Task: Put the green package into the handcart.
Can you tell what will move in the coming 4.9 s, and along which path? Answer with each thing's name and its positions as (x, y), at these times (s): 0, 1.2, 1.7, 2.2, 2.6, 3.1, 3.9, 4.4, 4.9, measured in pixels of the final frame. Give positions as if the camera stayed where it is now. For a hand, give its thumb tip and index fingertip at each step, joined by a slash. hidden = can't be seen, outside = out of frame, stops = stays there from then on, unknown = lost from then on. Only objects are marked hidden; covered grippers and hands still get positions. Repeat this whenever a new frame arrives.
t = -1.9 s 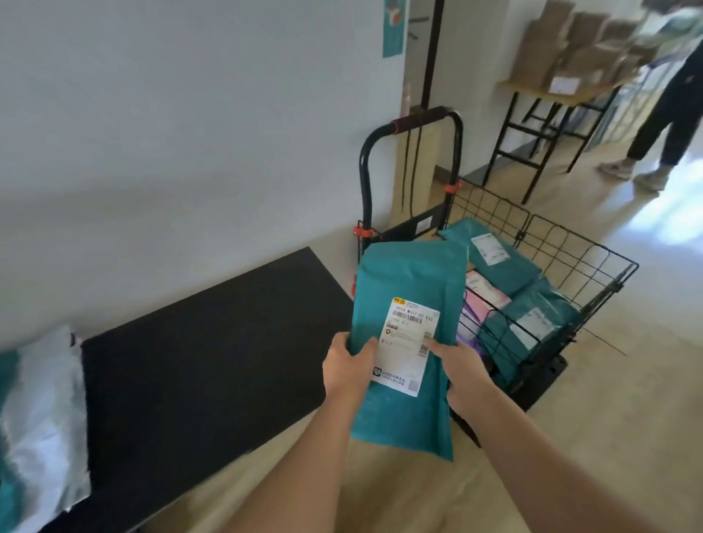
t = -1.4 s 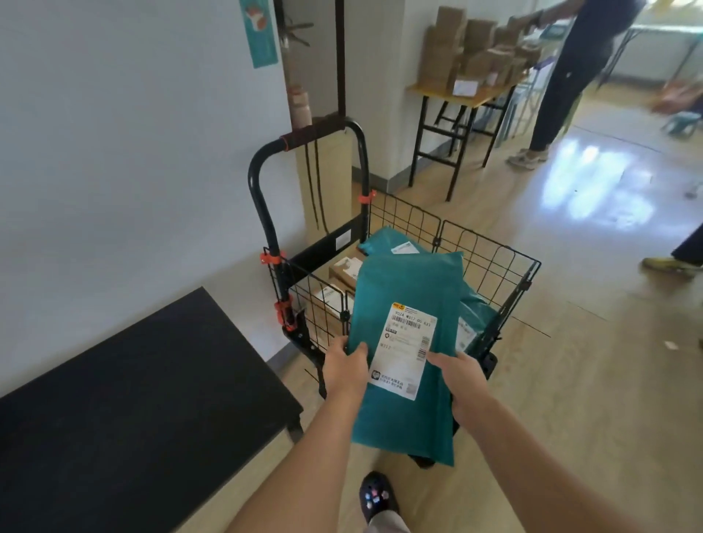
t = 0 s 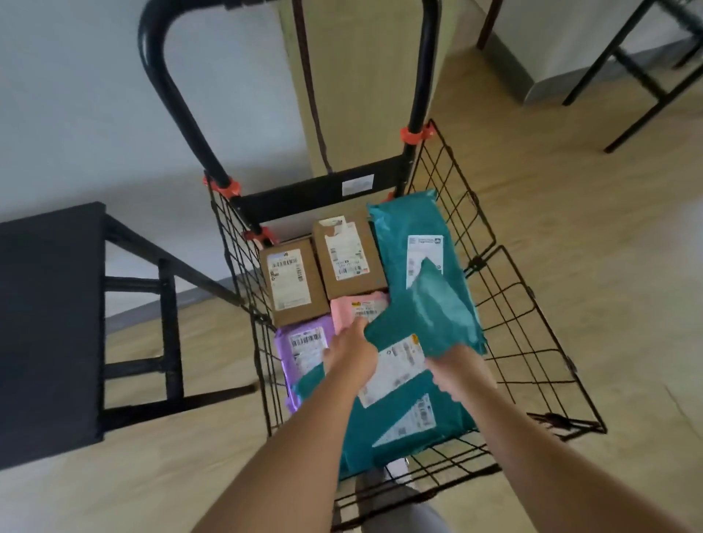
green mailer package: (395, 357) (409, 407) (392, 404) (392, 404) hidden hidden hidden hidden hidden
left hand: (357, 349)/(368, 321) (353, 391)/(367, 358) (297, 384)/(301, 363) (95, 519)/(105, 472) outside outside outside outside outside
right hand: (432, 359)/(438, 370) (412, 381)/(414, 386) (340, 353)/(344, 356) (162, 458)/(172, 466) outside outside outside outside outside

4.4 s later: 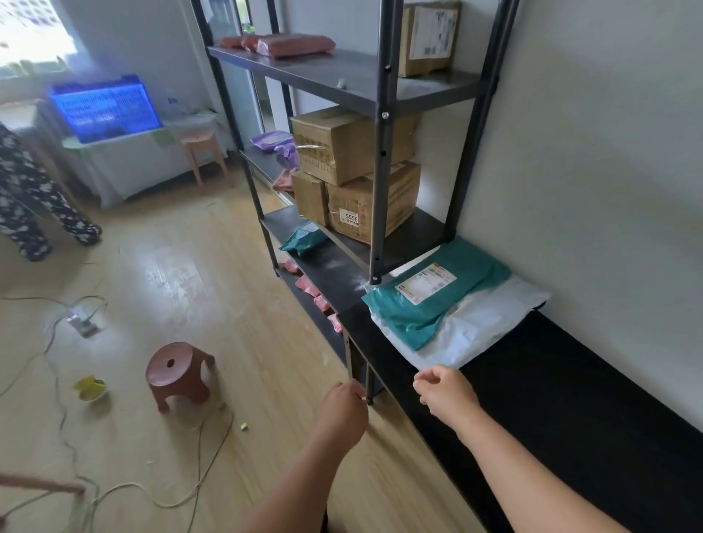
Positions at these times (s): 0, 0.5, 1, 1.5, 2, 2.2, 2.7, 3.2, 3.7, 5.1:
wrinkled green mailer package: (435, 289) (435, 289) (435, 289) (435, 303) (434, 304) (435, 305) (438, 307) (436, 311) (415, 345) hidden
left hand: (357, 396)/(367, 389) (354, 309)/(363, 317) (398, 286)/(406, 285) (430, 281)/(423, 265) (429, 277)/(420, 263) (429, 277)/(420, 264) (430, 272)/(420, 262) (426, 264)/(422, 266) (417, 297)/(401, 309) unknown
right hand: (418, 382)/(413, 378) (390, 326)/(387, 327) (441, 304)/(447, 302) (474, 298)/(466, 300) (480, 282)/(472, 282) (481, 281)/(473, 286) (468, 288)/(467, 282) (473, 289)/(473, 285) (453, 330)/(453, 323) unknown

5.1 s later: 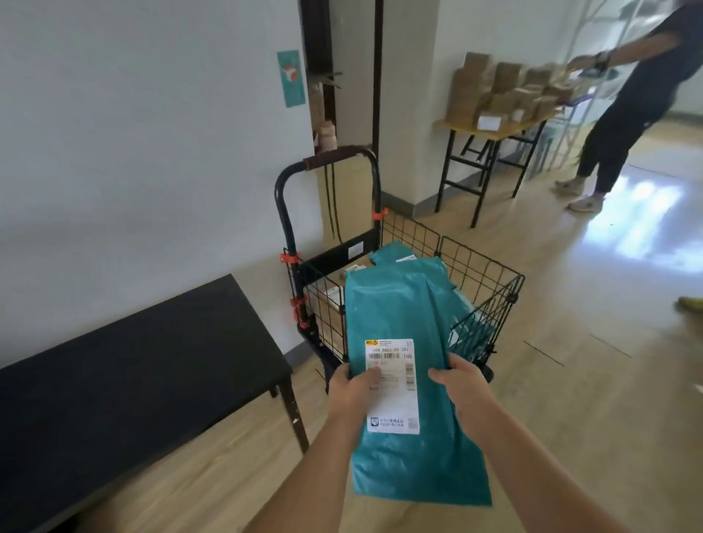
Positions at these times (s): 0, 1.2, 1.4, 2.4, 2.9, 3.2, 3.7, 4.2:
wrinkled green mailer package: (409, 379) (469, 247) (452, 238) (417, 250) (414, 264) (413, 265) (414, 253) (418, 247)
left hand: (378, 376)/(372, 367) (448, 255)/(437, 250) (436, 252)/(421, 248) (414, 275)/(390, 264) (415, 285)/(396, 270) (416, 288)/(400, 274) (409, 277)/(395, 271) (392, 292)/(375, 284)
right hand: (430, 374)/(422, 363) (484, 247)/(481, 238) (466, 238)/(462, 231) (421, 256)/(413, 239) (416, 279)/(400, 268) (420, 280)/(401, 265) (419, 267)/(406, 262) (400, 271)/(396, 272)

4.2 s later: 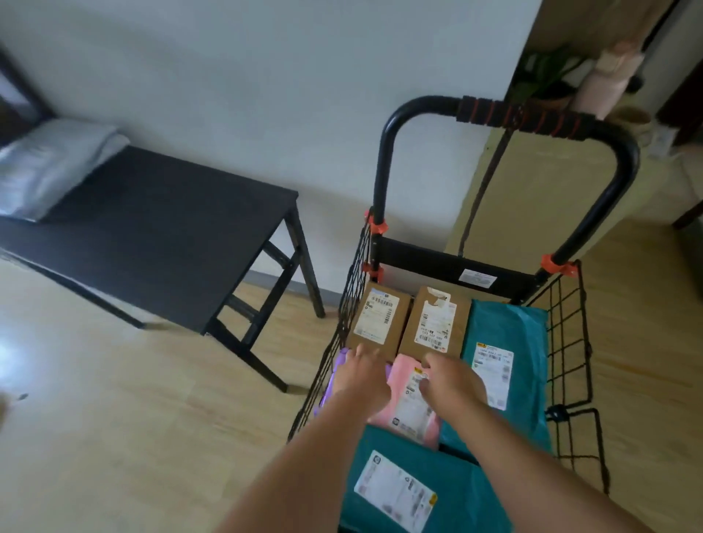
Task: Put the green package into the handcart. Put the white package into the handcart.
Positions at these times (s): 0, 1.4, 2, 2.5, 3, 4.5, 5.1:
left hand: (379, 384)/(383, 349) outside outside outside outside (38, 172)/(36, 148) (21, 147)/(21, 144)
right hand: (426, 376)/(422, 369) outside outside outside/(9, 250) outside (48, 151)/(74, 157) (50, 154)/(59, 149)

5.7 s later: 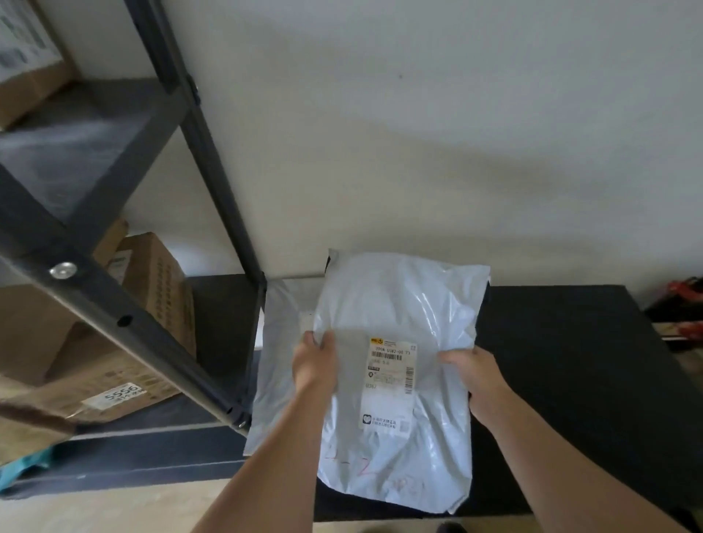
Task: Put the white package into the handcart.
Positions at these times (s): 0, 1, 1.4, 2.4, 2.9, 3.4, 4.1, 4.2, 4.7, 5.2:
white package with red handwriting: (398, 379) outside outside outside outside outside outside outside outside outside
left hand: (325, 330)/(323, 343) (684, 472)/(675, 446) outside outside outside outside outside outside outside outside
right hand: (439, 363)/(437, 350) outside outside outside outside outside outside outside outside outside

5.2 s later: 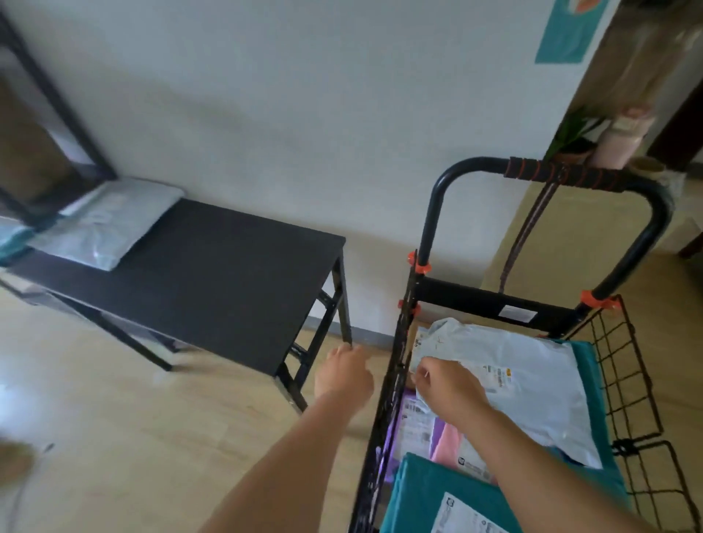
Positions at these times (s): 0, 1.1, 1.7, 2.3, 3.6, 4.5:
left hand: (363, 364)/(370, 343) outside outside (15, 324)/(26, 315) (88, 223)/(88, 213) (95, 223)/(93, 217)
right hand: (415, 370)/(418, 378) (42, 498)/(58, 492) (45, 376)/(52, 379) (88, 298)/(87, 303) (131, 223)/(155, 218) (113, 217)/(128, 226)

